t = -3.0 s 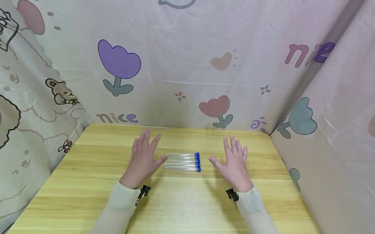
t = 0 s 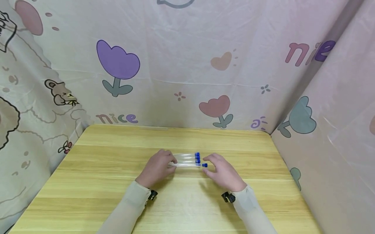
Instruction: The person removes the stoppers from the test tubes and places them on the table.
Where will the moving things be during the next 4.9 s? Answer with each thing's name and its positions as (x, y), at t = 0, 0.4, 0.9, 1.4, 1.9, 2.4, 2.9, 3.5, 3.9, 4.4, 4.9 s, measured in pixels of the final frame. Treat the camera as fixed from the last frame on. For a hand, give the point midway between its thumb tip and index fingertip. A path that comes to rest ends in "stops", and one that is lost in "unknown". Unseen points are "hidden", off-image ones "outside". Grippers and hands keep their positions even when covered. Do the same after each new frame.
clear test tube: (186, 165) (189, 163) (189, 158) (189, 155) (190, 153) (190, 153) (189, 153) (190, 153) (192, 154) stops
blue stopper: (205, 165) (209, 163) (210, 158) (212, 156) (213, 155) (213, 154) (212, 156) (213, 155) (215, 154) (216, 154) (214, 156)
left hand: (171, 167) (173, 165) (170, 160) (170, 155) (165, 154) (165, 155) (164, 152) (165, 152) (166, 155) (170, 160) (168, 162)
right hand: (199, 167) (200, 165) (204, 160) (207, 159) (209, 158) (209, 158) (207, 159) (211, 158) (213, 155) (214, 154) (213, 157)

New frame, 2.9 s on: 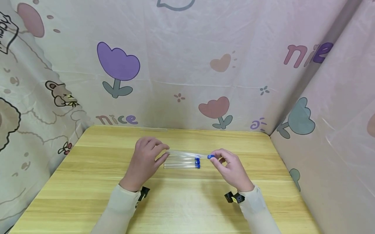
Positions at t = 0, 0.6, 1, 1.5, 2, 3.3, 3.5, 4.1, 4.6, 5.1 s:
left hand: (164, 153) (165, 153) (166, 156) (170, 161) (168, 163) (172, 158) (172, 158) (171, 161) (170, 161) (166, 162)
right hand: (207, 160) (210, 159) (212, 156) (214, 155) (212, 158) (216, 160) (215, 158) (213, 158) stops

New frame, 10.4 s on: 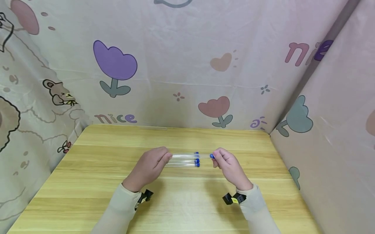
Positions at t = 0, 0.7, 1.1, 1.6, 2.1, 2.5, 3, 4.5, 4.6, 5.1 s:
clear test tube: (190, 156) (190, 155) (190, 157) (191, 157) (191, 157) (190, 158) (184, 163) (180, 169) stops
blue stopper: (212, 156) (212, 155) (212, 157) (213, 158) (214, 158) (213, 157) (213, 154) (208, 160) stops
left hand: (163, 161) (167, 157) (168, 159) (169, 161) (170, 162) (164, 162) (169, 164) (162, 172) stops
right hand: (210, 157) (209, 157) (209, 158) (210, 159) (211, 159) (211, 157) (209, 156) (204, 163) stops

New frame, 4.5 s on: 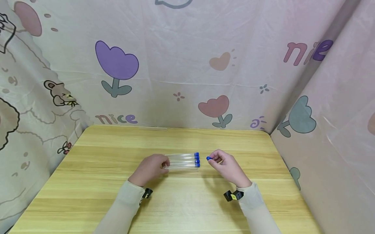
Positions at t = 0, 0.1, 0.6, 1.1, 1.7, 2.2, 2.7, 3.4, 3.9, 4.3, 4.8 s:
blue stopper: (209, 158) (209, 159) (208, 161) (214, 164) (221, 168) stops
right hand: (206, 162) (205, 162) (205, 164) (211, 167) (217, 171) (216, 173) (217, 166) (214, 160) (213, 161) stops

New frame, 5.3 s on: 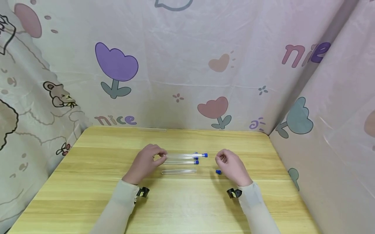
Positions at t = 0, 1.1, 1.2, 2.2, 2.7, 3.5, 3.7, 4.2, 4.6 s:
blue stopper: (205, 155) (212, 154) (212, 154) (211, 157) stops

